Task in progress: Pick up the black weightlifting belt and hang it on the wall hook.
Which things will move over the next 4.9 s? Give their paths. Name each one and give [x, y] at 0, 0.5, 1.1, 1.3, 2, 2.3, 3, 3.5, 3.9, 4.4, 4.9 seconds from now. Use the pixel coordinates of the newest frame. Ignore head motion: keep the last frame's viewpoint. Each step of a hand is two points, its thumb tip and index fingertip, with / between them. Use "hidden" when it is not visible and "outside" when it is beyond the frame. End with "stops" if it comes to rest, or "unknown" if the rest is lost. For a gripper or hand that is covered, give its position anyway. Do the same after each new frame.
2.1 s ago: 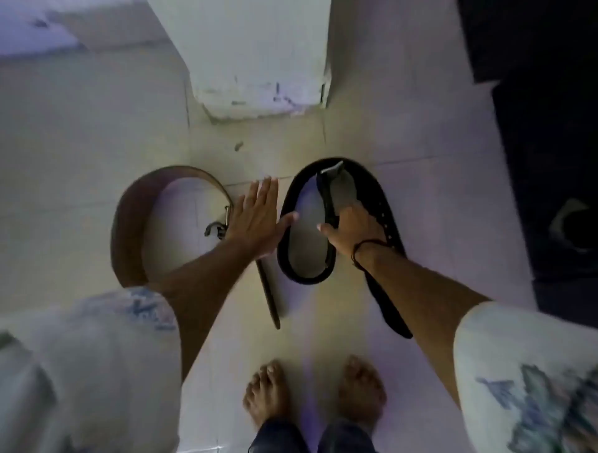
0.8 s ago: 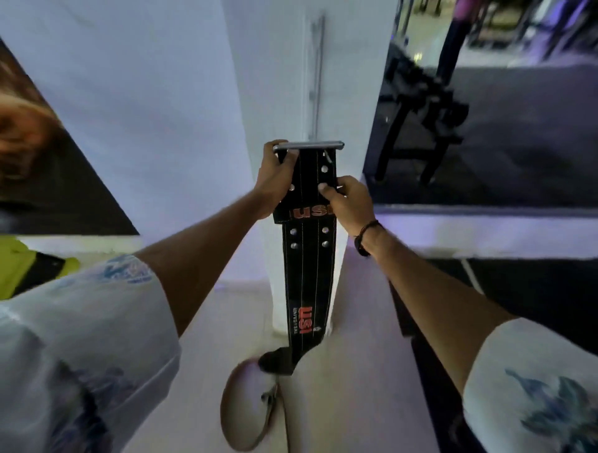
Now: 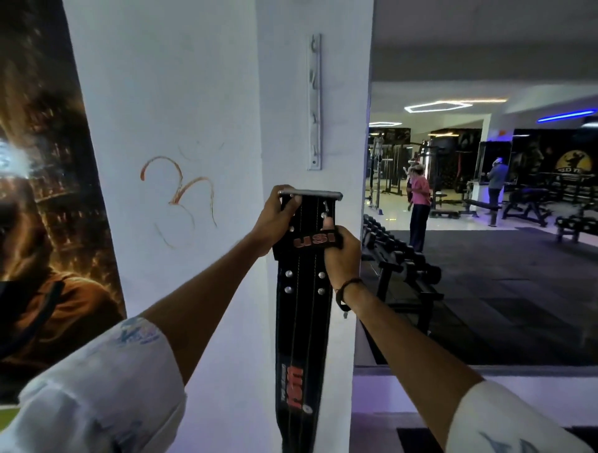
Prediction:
black USI weightlifting belt: [302, 350] [337, 330] [296, 301] [296, 296] [321, 294] [311, 286] [308, 282] [318, 290] [310, 294] [293, 290] [308, 285]
left hand: [298, 196]/[296, 194] [297, 143]/[295, 145] [293, 132]/[294, 127] [286, 120]/[287, 111] [289, 104]/[286, 96] [282, 143]/[295, 152] [295, 153]/[295, 154] [281, 149]/[280, 120] [286, 143]/[288, 123] [294, 145]/[294, 135] [292, 149]/[293, 151]
right hand: [325, 222]/[318, 237] [329, 168]/[325, 179] [321, 150]/[317, 176] [314, 141]/[308, 161] [321, 124]/[316, 136] [325, 112]/[320, 123] [331, 106]/[324, 117] [327, 123]/[322, 129] [313, 156]/[316, 149] [325, 158]/[320, 142] [320, 149]/[319, 154]

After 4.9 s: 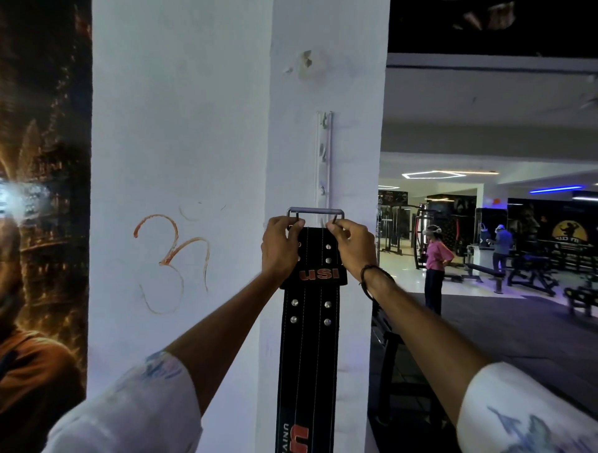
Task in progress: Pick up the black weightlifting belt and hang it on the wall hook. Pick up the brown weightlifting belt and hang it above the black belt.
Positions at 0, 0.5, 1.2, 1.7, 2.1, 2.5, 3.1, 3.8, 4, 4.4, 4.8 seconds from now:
black USI weightlifting belt: [307, 378] [322, 371] [320, 346] [332, 371] [354, 404] outside [349, 374] stops
left hand: [299, 221]/[299, 222] [305, 235]/[308, 236] [306, 231]/[309, 235] [312, 230]/[312, 241] [312, 247]/[311, 237] [307, 311]/[299, 291] outside outside outside outside outside
right hand: [329, 223]/[327, 227] [335, 235]/[337, 249] [336, 233]/[335, 244] [333, 232]/[340, 242] [341, 244]/[343, 236] [320, 312]/[320, 297] outside outside outside outside outside

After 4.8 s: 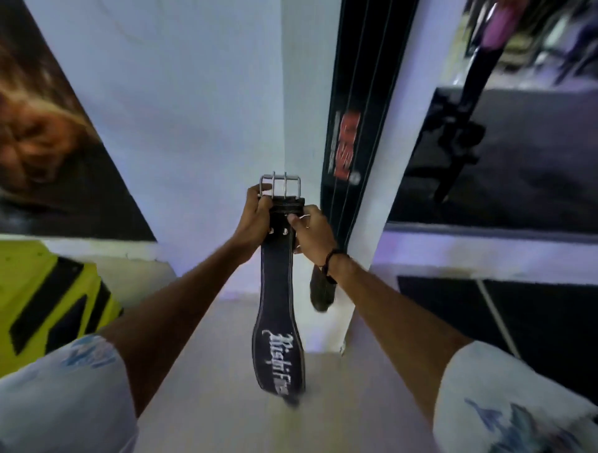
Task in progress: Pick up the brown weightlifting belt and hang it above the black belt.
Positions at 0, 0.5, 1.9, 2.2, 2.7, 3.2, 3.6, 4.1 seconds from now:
left hand: [267, 199]/[271, 193] outside unknown
right hand: [290, 216]/[293, 216] outside outside outside unknown

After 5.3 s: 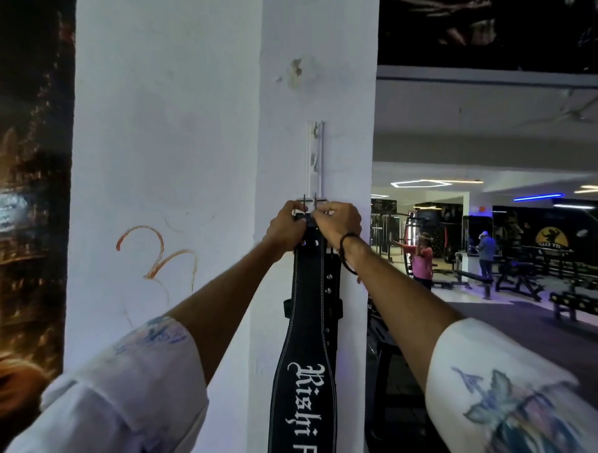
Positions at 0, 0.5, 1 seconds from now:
left hand: [302, 220]/[305, 211] [309, 201]/[304, 219] [304, 219]/[304, 213]
right hand: [315, 211]/[314, 209] [309, 205]/[320, 212] [327, 225]/[320, 213]

